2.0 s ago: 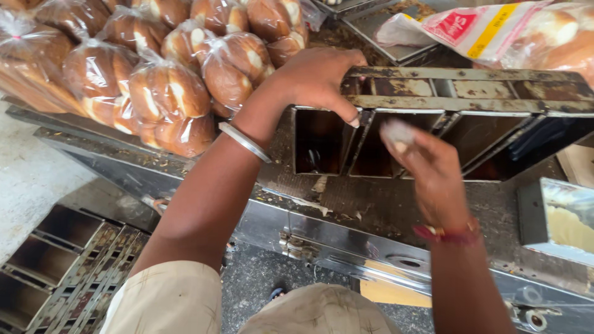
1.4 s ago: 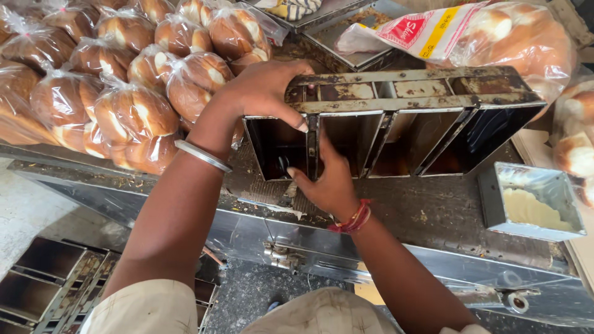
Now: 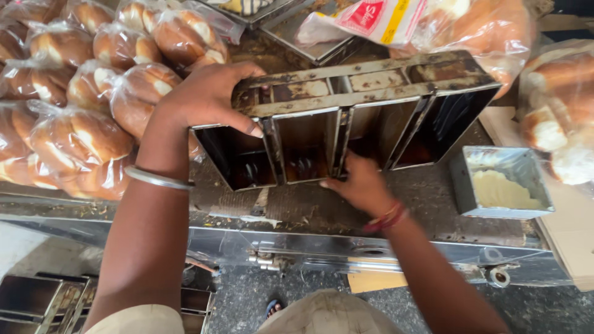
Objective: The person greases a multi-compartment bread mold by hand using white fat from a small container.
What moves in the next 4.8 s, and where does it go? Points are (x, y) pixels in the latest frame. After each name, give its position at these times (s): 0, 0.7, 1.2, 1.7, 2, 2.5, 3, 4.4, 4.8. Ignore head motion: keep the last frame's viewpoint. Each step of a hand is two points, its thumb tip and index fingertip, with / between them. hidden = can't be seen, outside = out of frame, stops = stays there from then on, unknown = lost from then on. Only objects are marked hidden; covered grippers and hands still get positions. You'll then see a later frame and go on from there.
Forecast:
four-compartment metal bread mold: (343, 121) (334, 118) (332, 120) (330, 115) (325, 116) (316, 115) (323, 115) (323, 118) (327, 114)
left hand: (255, 133)/(262, 77) (243, 132)/(254, 74) (247, 133)/(256, 74) (247, 126)/(254, 78) (266, 95)/(252, 75) (270, 79)/(237, 72) (268, 79)/(238, 70) (267, 92)/(255, 66) (265, 132)/(271, 60)
right hand: (320, 183)/(327, 148) (320, 188)/(355, 192) (489, 181)/(501, 195) (480, 122)/(442, 104) (406, 142)/(400, 134) (370, 143)/(383, 114) (434, 183)/(443, 196) (369, 147)/(380, 139) (414, 196)/(421, 194)

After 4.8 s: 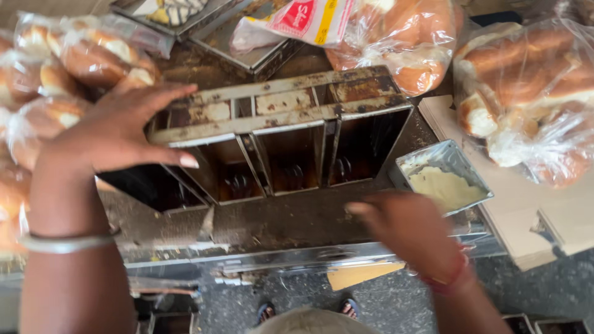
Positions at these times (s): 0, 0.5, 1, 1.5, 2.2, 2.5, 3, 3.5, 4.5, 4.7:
four-compartment metal bread mold: (260, 137) (256, 142) (259, 144) (251, 145) (255, 142) (254, 143) (251, 147) (251, 145) (254, 146) (253, 141)
left hand: (191, 167)/(189, 86) (197, 165)/(187, 88) (199, 165)/(191, 89) (192, 166)/(183, 90) (194, 165)/(183, 89) (191, 161)/(182, 88) (191, 167)/(182, 93) (188, 168)/(179, 93) (191, 168)/(179, 93) (192, 164)/(184, 90)
right hand: (358, 212)/(368, 206) (400, 183)/(454, 147) (425, 236)/(436, 209) (448, 181)/(461, 191) (400, 218)/(440, 186) (469, 210)/(452, 207) (470, 229)/(461, 208) (432, 172)/(456, 141) (467, 208)/(453, 202) (418, 201)/(414, 188)

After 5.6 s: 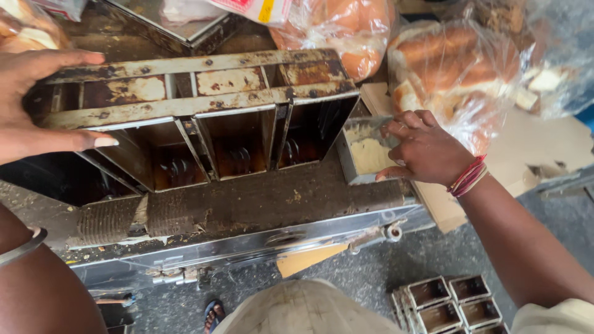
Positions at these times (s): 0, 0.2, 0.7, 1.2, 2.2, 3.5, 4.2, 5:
four-compartment metal bread mold: (190, 122) (200, 126) (199, 125) (196, 126) (197, 120) (181, 105) (186, 101) (185, 100)
left hand: (105, 142)/(99, 60) (113, 148)/(105, 62) (115, 152)/(105, 66) (112, 145)/(109, 60) (97, 159)/(94, 69) (85, 123)/(81, 50) (93, 129)/(75, 44) (97, 131)/(70, 48)
right hand: (386, 180)/(398, 164) (432, 140)/(412, 160) (327, 193)/(336, 195) (303, 189)/(314, 176) (313, 102)/(303, 89) (253, 134)/(244, 113) (367, 159)/(337, 161) (167, 146)/(158, 126)

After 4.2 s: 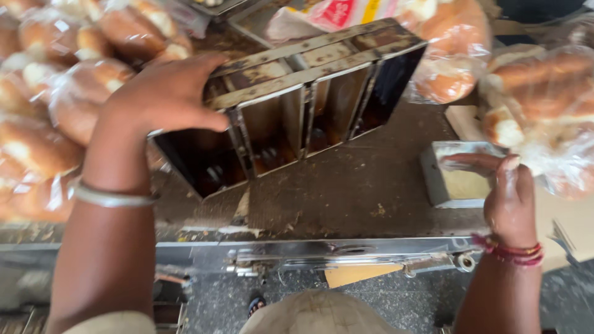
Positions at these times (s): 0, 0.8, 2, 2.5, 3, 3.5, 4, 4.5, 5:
four-compartment metal bread mold: (297, 104) (297, 102) (287, 92) (294, 94) (280, 104) (268, 101) (267, 104) (279, 108) (278, 150)
left hand: (225, 125)/(219, 54) (226, 126)/(215, 58) (236, 120)/(214, 60) (233, 115)/(224, 55) (209, 112)/(211, 53) (191, 109)/(197, 49) (253, 79)/(230, 27) (321, 117)/(281, 42) (297, 181)/(293, 121)
right hand: (483, 166)/(438, 168) (262, 145)/(256, 127) (200, 141)/(195, 115) (318, 213)/(314, 237) (371, 227)/(377, 226) (435, 182)/(482, 154) (448, 224)/(436, 229) (390, 258)/(371, 245) outside

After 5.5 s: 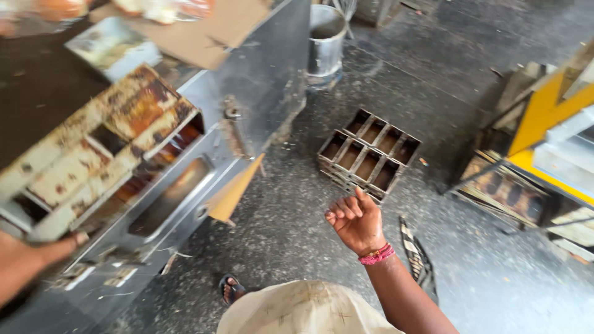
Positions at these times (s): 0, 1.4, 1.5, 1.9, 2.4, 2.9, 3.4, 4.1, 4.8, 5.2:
four-compartment metal bread mold: (93, 167) (370, 125) (378, 130) (388, 139) (376, 144) (376, 144) (376, 144) hidden hidden hidden
left hand: (93, 231)/(66, 200) (373, 121)/(347, 124) (382, 124)/(356, 130) (383, 143)/(363, 149) (367, 150)/(334, 158) (365, 169)/(340, 172) (265, 236)/(255, 241) outside outside outside
right hand: (357, 196)/(364, 215) (457, 147)/(458, 151) (455, 143)/(456, 147) (455, 136)/(457, 139) (438, 145)/(438, 148) (397, 131)/(397, 136) (299, 179)/(302, 185) outside outside outside

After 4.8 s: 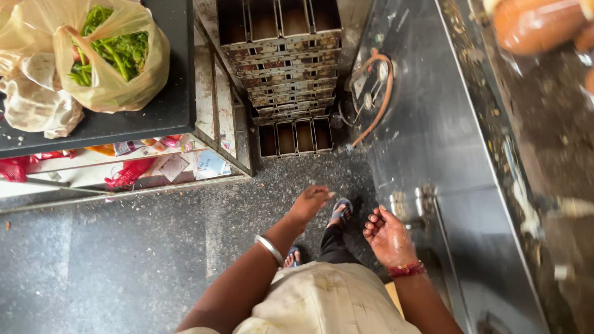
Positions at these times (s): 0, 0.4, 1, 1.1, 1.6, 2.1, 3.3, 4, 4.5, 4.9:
four-compartment metal bread mold: (295, 137) (295, 137) (295, 137) (295, 137) (303, 132) (329, 199) outside outside outside outside
left hand: (330, 193)/(328, 189) (311, 164)/(291, 158) (293, 153)/(297, 134) (294, 149)/(301, 130) (307, 152)/(311, 147) (327, 198)/(325, 188) outside outside outside outside
right hand: (383, 206)/(379, 212) (358, 125)/(356, 131) (344, 169)/(338, 172) (336, 169)/(330, 174) (343, 180)/(328, 186) (377, 192)/(356, 194) outside outside outside outside

